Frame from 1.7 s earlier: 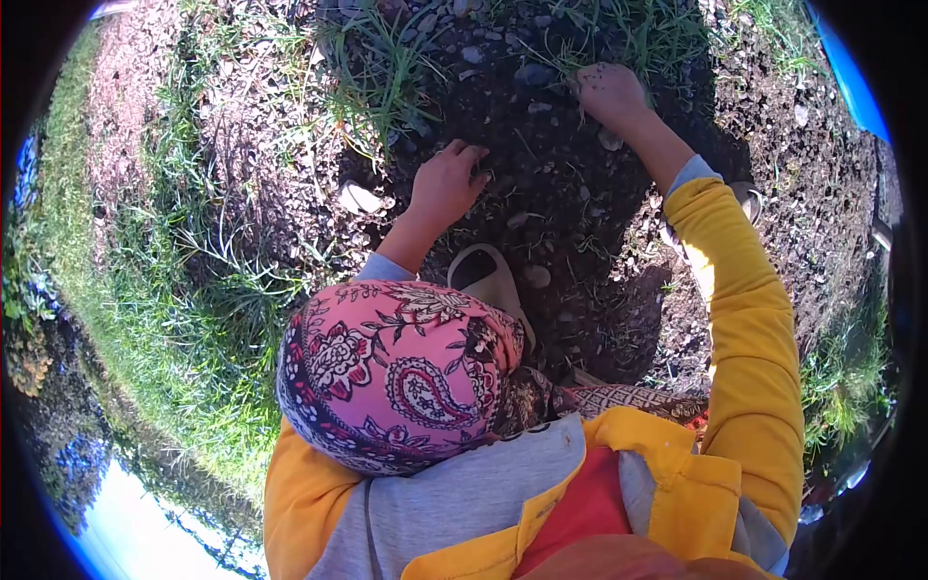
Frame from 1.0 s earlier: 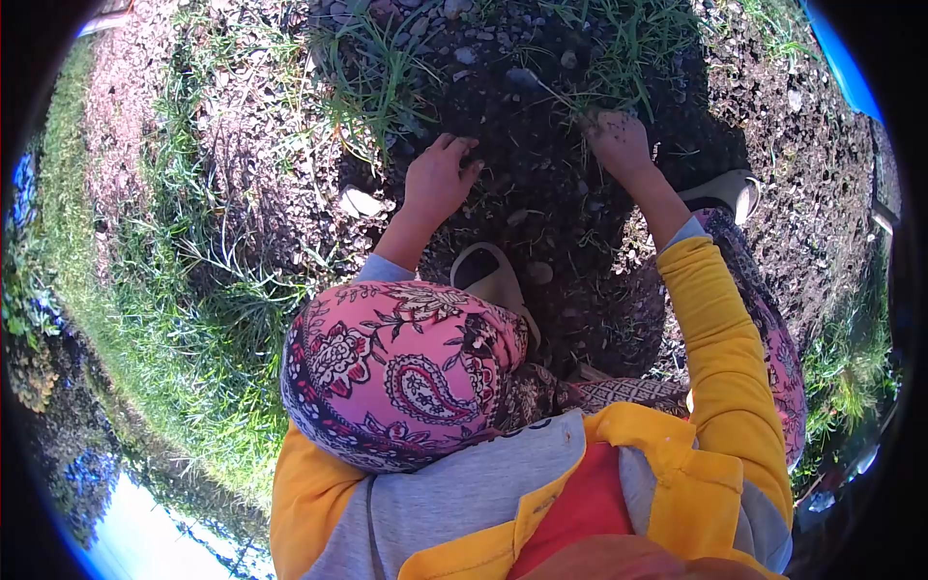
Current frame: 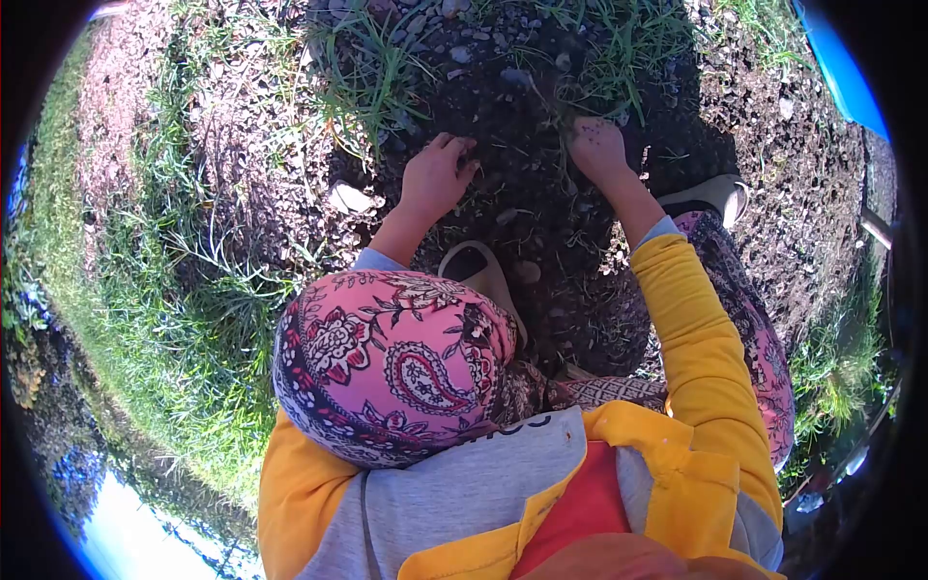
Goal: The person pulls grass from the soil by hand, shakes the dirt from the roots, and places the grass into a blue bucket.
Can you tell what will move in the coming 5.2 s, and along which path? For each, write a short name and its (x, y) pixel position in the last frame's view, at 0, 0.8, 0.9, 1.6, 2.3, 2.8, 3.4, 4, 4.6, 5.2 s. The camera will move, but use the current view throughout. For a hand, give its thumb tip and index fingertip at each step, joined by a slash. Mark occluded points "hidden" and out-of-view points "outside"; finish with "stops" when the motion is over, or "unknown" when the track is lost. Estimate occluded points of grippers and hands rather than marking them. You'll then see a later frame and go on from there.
small grass tuft with thin roots: (560, 116) (604, 133) (669, 125) hidden hidden hidden hidden hidden hidden hidden
grass clump with soil-covered roots: (618, 67) (618, 67) (618, 67) (618, 67) (618, 67) (618, 67) (618, 67) (609, 43) (576, 81) (619, 48)
right hand: (566, 126)/(573, 123) (618, 149)/(625, 147) (681, 147)/(688, 144) (590, 112)/(569, 85) (586, 81)/(593, 84) (597, 103)/(603, 94) (615, 105)/(614, 101) (604, 62)/(604, 61) (587, 96)/(591, 98) (613, 69)/(613, 66)

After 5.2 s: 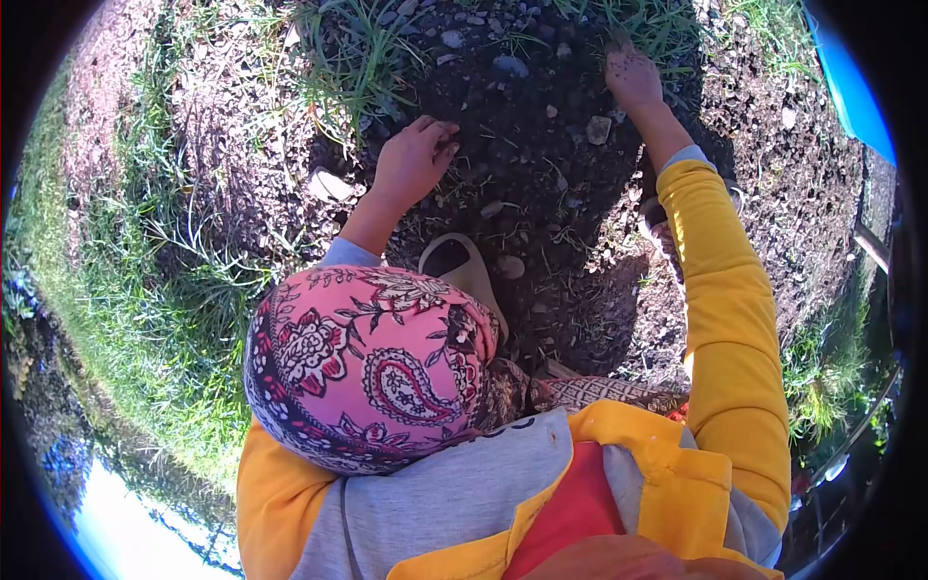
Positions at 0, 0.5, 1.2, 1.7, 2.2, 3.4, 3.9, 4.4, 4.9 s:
grass clump with soil-covered roots: (626, 43) (638, 51) (670, 106) (622, 120) (620, 115) (625, 125) (551, 139) (808, 192) hidden
right hand: (615, 63)/(614, 60) (630, 69)/(629, 65) (657, 134)/(657, 114) (627, 142)/(628, 135) (622, 136)/(626, 136) (623, 145)/(629, 125) (556, 108)/(544, 118) (812, 192)/(802, 191) (819, 290)/(828, 293)

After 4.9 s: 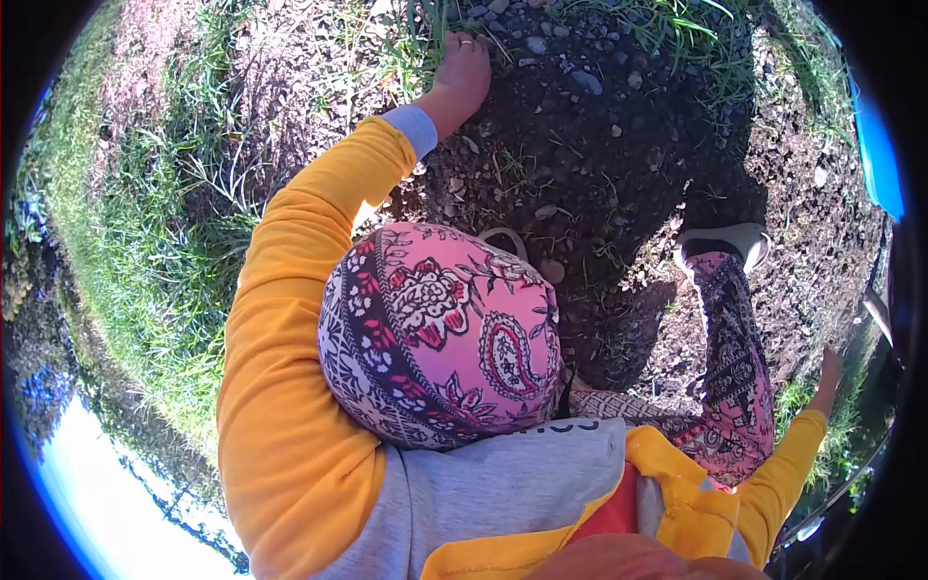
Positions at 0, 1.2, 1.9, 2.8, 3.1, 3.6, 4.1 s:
bunch of long green grass: (432, 46) (421, 60) (425, 61) (461, 57) (457, 59) (443, 75) (410, 69)
left hand: (477, 69)/(475, 44) (472, 68)/(457, 69) (452, 81)/(445, 84) (510, 60)/(506, 50) (511, 63)/(502, 66) (476, 105)/(475, 94) (435, 88)/(431, 87)
right hand: (825, 343)/(833, 347) (549, 179)/(544, 163) (592, 203)/(599, 204) (604, 188)/(612, 186) (606, 187)/(612, 186) (611, 190)/(616, 188) (616, 191)/(622, 189)

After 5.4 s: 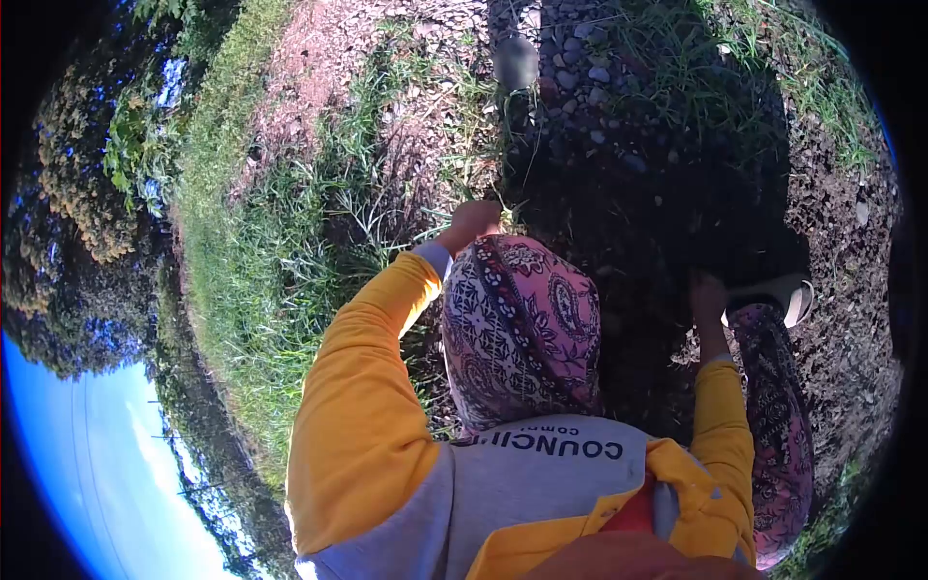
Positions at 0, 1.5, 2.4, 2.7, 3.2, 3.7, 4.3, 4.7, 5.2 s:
bunch of long green grass: (478, 196) (545, 130) (559, 156) (520, 133) (514, 153) (565, 189) (519, 161) (564, 198) (558, 167)
left hand: (493, 220)/(490, 219) (547, 132)/(537, 134) (552, 159)/(550, 153) (520, 138)/(518, 131) (509, 149)/(507, 151) (552, 188)/(552, 180) (510, 164)/(508, 166) (546, 189)/(544, 185) (544, 155)/(542, 154)

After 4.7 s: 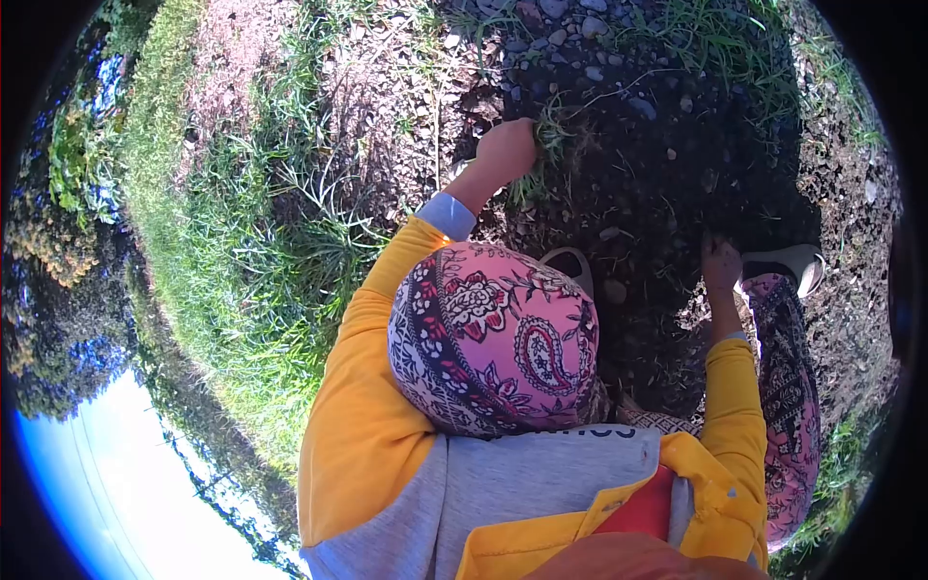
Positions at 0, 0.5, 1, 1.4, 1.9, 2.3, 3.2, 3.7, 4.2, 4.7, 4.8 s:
bunch of long green grass: (548, 148) (539, 110) (568, 128) (565, 132) (544, 75) (559, 79) (528, 35) (544, 48) (500, 29) stops
left hand: (525, 138)/(521, 132) (520, 96)/(518, 95) (543, 131)/(538, 119) (540, 131)/(538, 125) (532, 67)/(531, 58) (543, 67)/(547, 55) (510, 30)/(509, 31) (525, 52)/(523, 49) (482, 20)/(477, 15) (475, 31)/(471, 32) (477, 32)/(474, 34)
right hand: (708, 235)/(712, 243) (706, 235)/(711, 241) (709, 147)/(715, 147) (693, 181)/(700, 175) (696, 194)/(702, 191) (696, 189)/(703, 187) (698, 195)/(706, 194) stops

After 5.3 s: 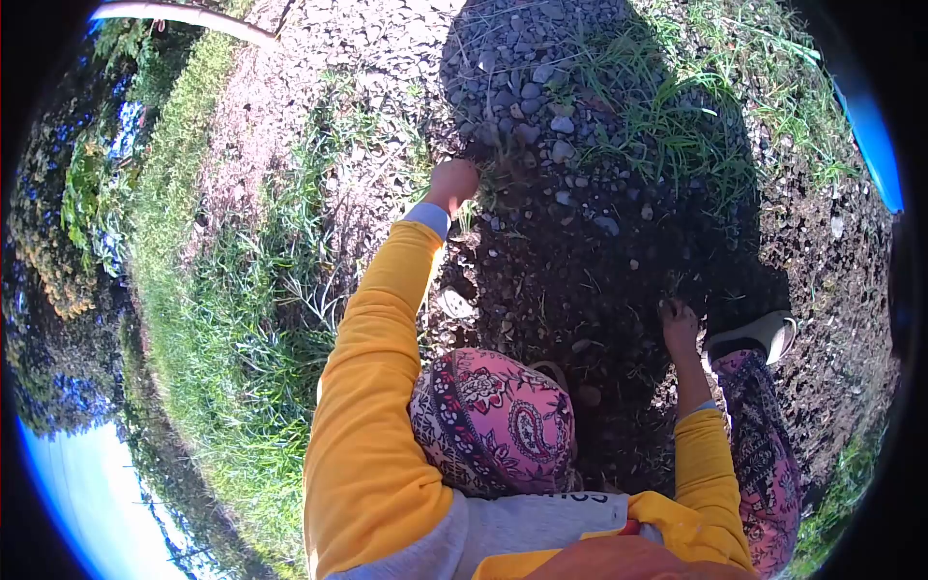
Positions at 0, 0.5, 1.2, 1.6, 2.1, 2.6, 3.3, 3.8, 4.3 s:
bunch of long green grass: (490, 180) (514, 202) (448, 168) (450, 168) (505, 249) (445, 188) (511, 230) (445, 214) (439, 215)
left hand: (469, 174)/(465, 175) (494, 203)/(495, 193) (432, 155)/(427, 150) (431, 172)/(428, 169) (470, 237)/(469, 234) (425, 177)/(417, 173) (478, 221)/(476, 222) (421, 200)/(414, 194) (420, 217)/(417, 216)

